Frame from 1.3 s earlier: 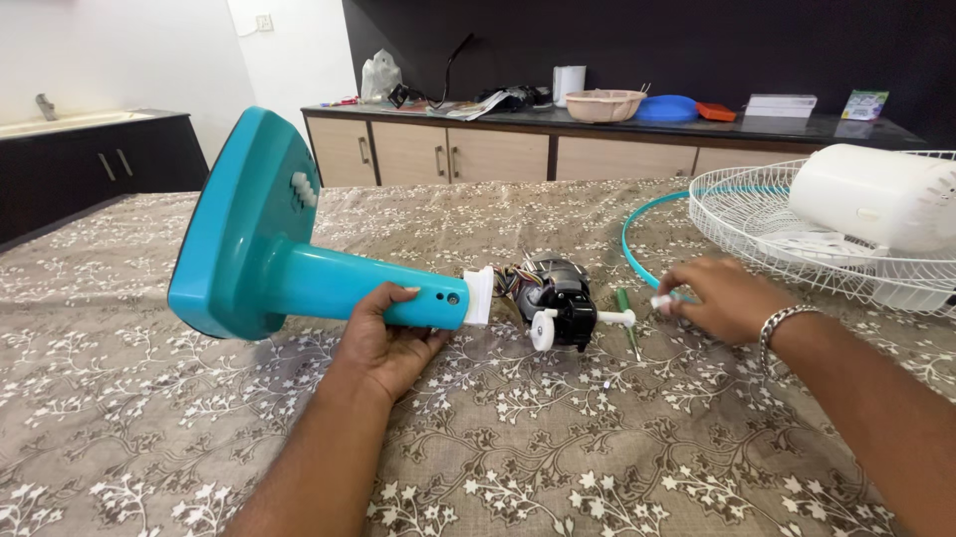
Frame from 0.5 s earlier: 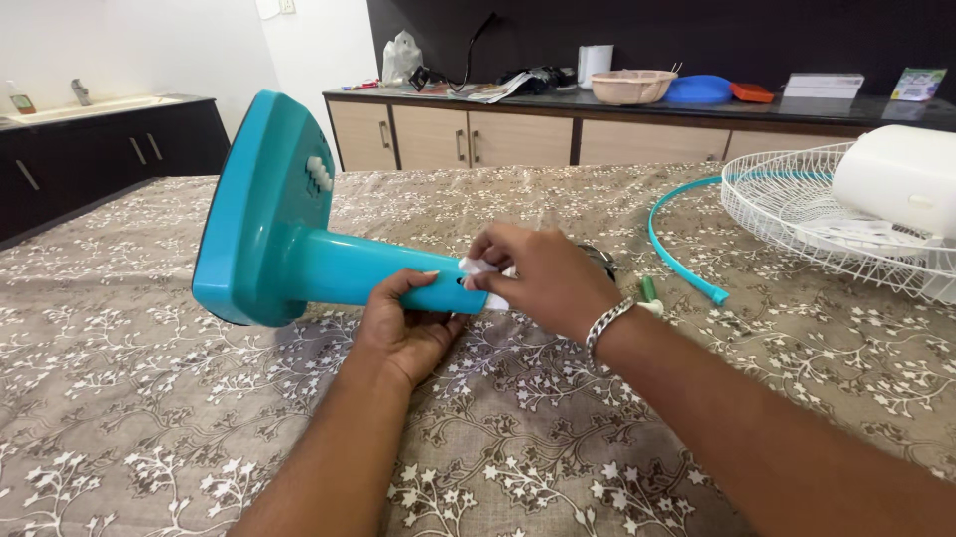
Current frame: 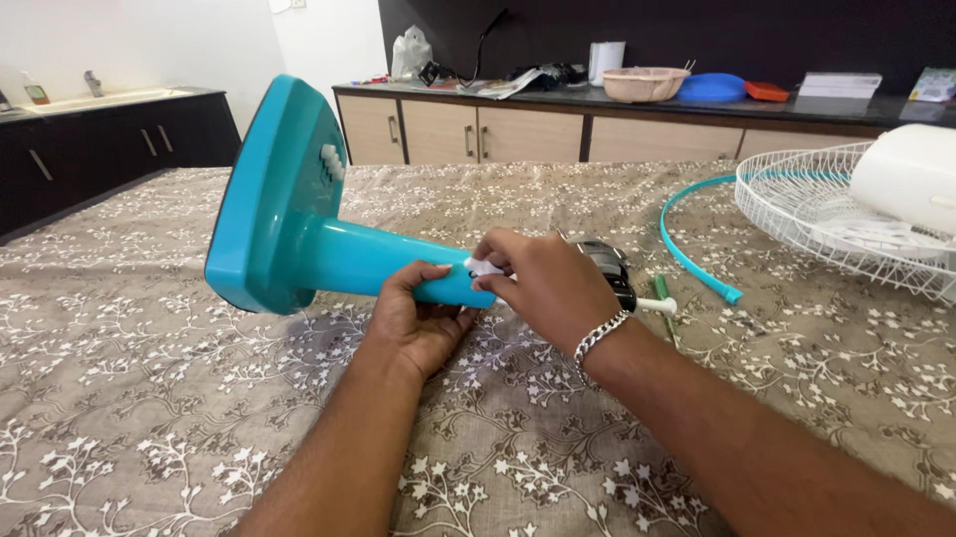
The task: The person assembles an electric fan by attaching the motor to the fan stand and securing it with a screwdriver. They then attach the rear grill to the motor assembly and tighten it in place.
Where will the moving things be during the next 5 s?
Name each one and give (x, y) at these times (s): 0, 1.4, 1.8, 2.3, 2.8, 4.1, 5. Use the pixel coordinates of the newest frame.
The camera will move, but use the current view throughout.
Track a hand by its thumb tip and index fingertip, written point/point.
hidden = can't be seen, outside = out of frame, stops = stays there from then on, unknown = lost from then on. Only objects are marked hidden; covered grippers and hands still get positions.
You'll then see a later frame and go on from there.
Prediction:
right hand: (474, 281)/(480, 258) (469, 296)/(483, 247) (464, 293)/(476, 252) (471, 294)/(475, 250) (469, 296)/(474, 256) (466, 294)/(475, 278) (462, 305)/(473, 282)

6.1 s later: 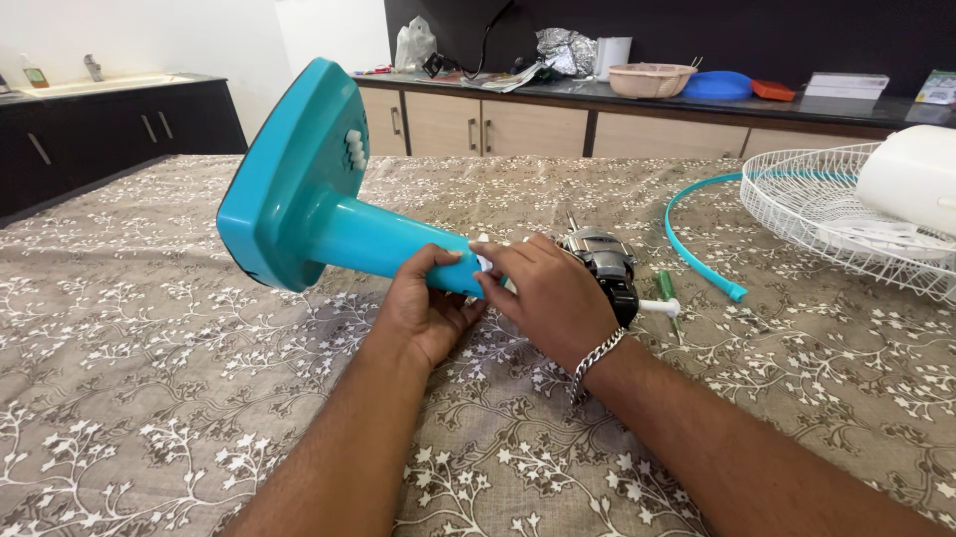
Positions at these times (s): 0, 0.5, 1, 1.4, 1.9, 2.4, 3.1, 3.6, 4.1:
teal fan stand with base: (335, 230) (339, 231) (328, 227) (334, 231) (331, 235) (336, 233) (333, 227) (338, 229) (338, 208)
white wing knob bolt: (484, 263) (485, 258) (486, 247) (484, 243) (478, 237) (481, 238) (486, 235) (487, 229) (503, 215)
black fan motor: (605, 268) (605, 268) (605, 268) (605, 268) (605, 268) (605, 268) (607, 258) (608, 252) (596, 306)
left hand: (452, 253)/(459, 250) (454, 251)/(461, 250) (459, 246)/(462, 253) (455, 242)/(459, 248) (452, 240)/(460, 253) (454, 241)/(461, 251) (463, 242)/(461, 242) (483, 256)/(469, 246) (509, 264)/(462, 228)
right hand: (480, 279)/(477, 244) (482, 253)/(487, 220) (566, 152)/(568, 154) (614, 219)/(625, 229) (659, 359)/(631, 336) (672, 285)/(659, 302) (541, 263)/(509, 244) (533, 278)/(509, 247) (550, 256)/(523, 234)

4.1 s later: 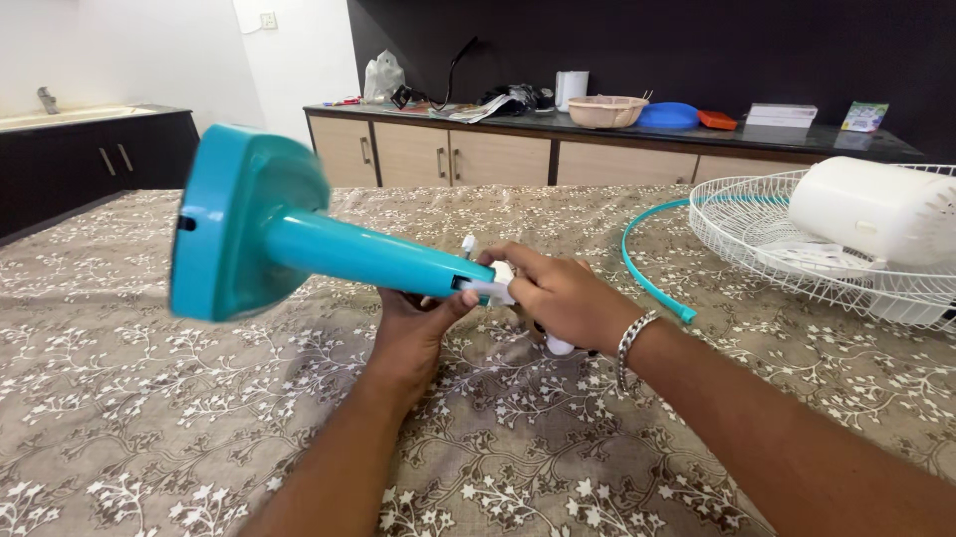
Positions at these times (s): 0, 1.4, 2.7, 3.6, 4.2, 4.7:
teal fan stand with base: (302, 242) (276, 257) (273, 258) (270, 259) (268, 251) (269, 251)
black fan motor: (559, 331) (562, 325) (590, 307) (589, 309) (579, 306) (576, 306)
left hand: (474, 293)/(428, 257) (450, 236)/(434, 246) (448, 255)/(444, 254) (448, 255)/(448, 253) (433, 259)/(435, 268) (434, 259)/(438, 268)
right hand: (513, 284)/(488, 262) (510, 258)/(506, 263) (469, 289)/(476, 273) (470, 282)/(485, 273) (463, 290)/(463, 282) (459, 288)/(464, 280)

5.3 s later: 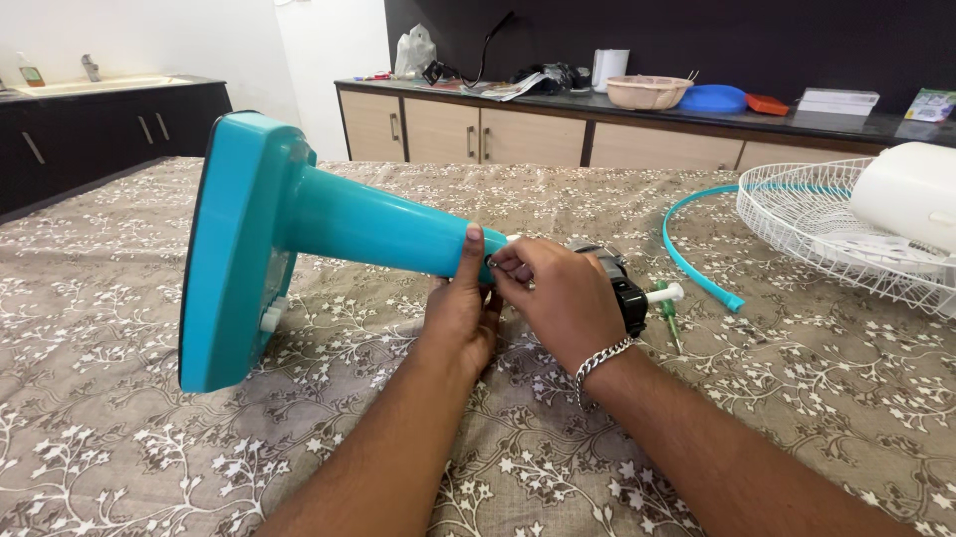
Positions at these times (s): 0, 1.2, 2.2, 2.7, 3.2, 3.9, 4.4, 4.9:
teal fan stand with base: (306, 218) (312, 219) (311, 220) (317, 236) (319, 231) (314, 231) (315, 227) (322, 236)
small metal nut: (491, 264) (495, 260) (500, 256) (509, 261) (513, 254) stops
left hand: (471, 235)/(469, 242) (477, 235)/(485, 250) (484, 230)/(481, 234) (499, 233)/(499, 232) (501, 228)/(492, 230) (485, 228)/(491, 233) (484, 225)/(492, 230) (492, 227)/(502, 229)
right hand: (495, 278)/(503, 264) (495, 271)/(512, 263) (506, 246)/(534, 242) (516, 242)/(543, 233) (513, 266)/(538, 249) (513, 267)/(531, 237) (507, 258)/(525, 232) (512, 218)/(520, 212)

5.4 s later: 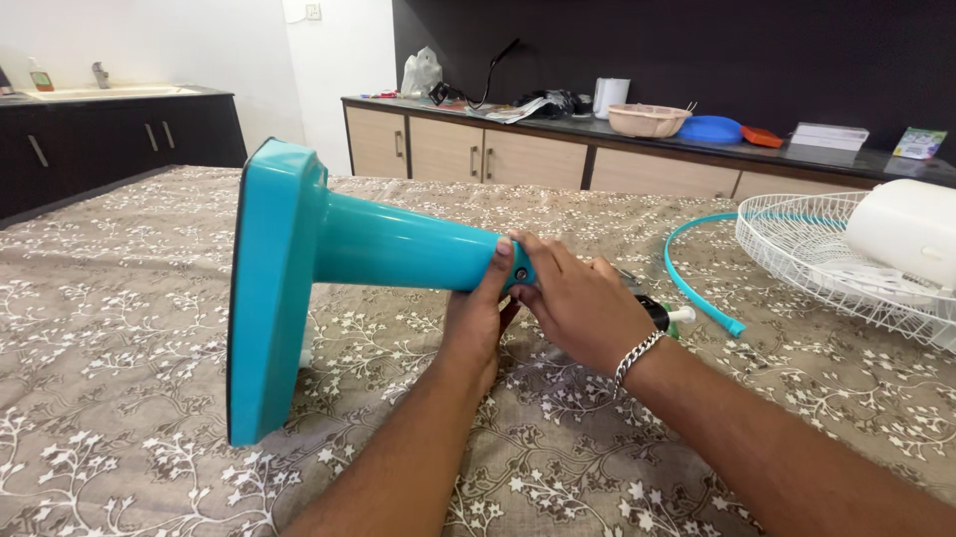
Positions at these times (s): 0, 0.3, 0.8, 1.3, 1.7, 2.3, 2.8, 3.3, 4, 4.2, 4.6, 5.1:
black fan motor: (648, 310) (648, 312) (634, 293) (635, 298) (630, 302) (629, 299) (635, 306) (633, 305) (636, 307) (633, 299) (636, 311) (621, 316)
small metal nut: (521, 274) (520, 275) (520, 276) (513, 285) (507, 287) (507, 289) hidden hidden hidden (507, 287) hidden hidden
left hand: (501, 247)/(506, 249) (499, 248)/(507, 255) (499, 250)/(503, 253) (502, 253)/(499, 258) (492, 255)/(479, 267) (487, 250)/(514, 271) (485, 249)/(513, 270) (485, 248)/(515, 266) (487, 247)/(521, 271) (484, 250)/(510, 264) (483, 243)/(519, 262) (476, 244)/(439, 284)
right hand: (519, 289)/(524, 234) (515, 282)/(528, 240) (518, 293)/(520, 243) (518, 305)/(523, 258) (515, 305)/(516, 259) (513, 303)/(507, 250) (511, 299)/(517, 262) (511, 293)/(521, 267) (511, 289)/(523, 267) (512, 304)/(512, 256) (506, 299)/(521, 267) (495, 316)/(507, 271)

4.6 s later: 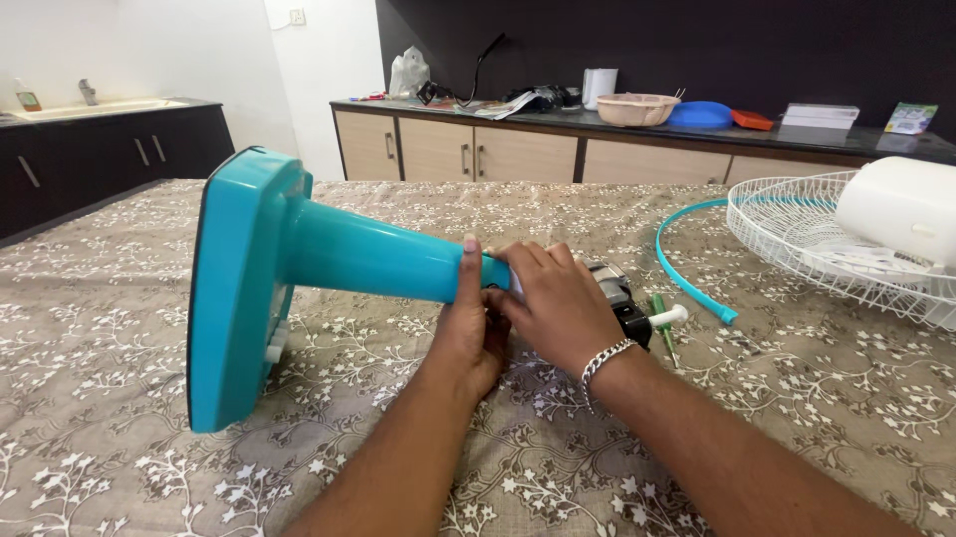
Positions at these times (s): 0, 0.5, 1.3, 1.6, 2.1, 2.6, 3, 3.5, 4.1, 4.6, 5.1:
teal fan stand with base: (302, 249) (312, 244) (329, 266) (331, 276) (335, 273) (341, 267) (337, 266) (339, 254) (343, 248) (341, 241) (340, 239)
white wing knob bolt: hidden hidden (486, 247) (489, 259) (489, 276) (492, 283) (489, 275) (493, 267) (500, 257) (505, 265) (504, 265)
black fan motor: (618, 303) (604, 309) (589, 331) (594, 334) (601, 342) stops
left hand: (464, 241)/(503, 258) (458, 243)/(425, 285) (446, 264)/(452, 265) (462, 260)/(468, 265) (464, 274)/(470, 277) (466, 275)/(476, 280) (456, 264)/(470, 269) (424, 256)/(469, 260) (437, 249)/(472, 250) (443, 248)/(481, 251) (441, 248)/(468, 252)
right hand: (490, 297)/(505, 263) (481, 314)/(491, 268) (514, 296)/(544, 265) (522, 296)/(546, 264) (539, 262)/(517, 236) (496, 303)/(489, 277) (476, 288)/(472, 265) (490, 301)/(481, 252) (495, 272)/(495, 249) (491, 282)/(506, 252) (501, 296)/(491, 255)

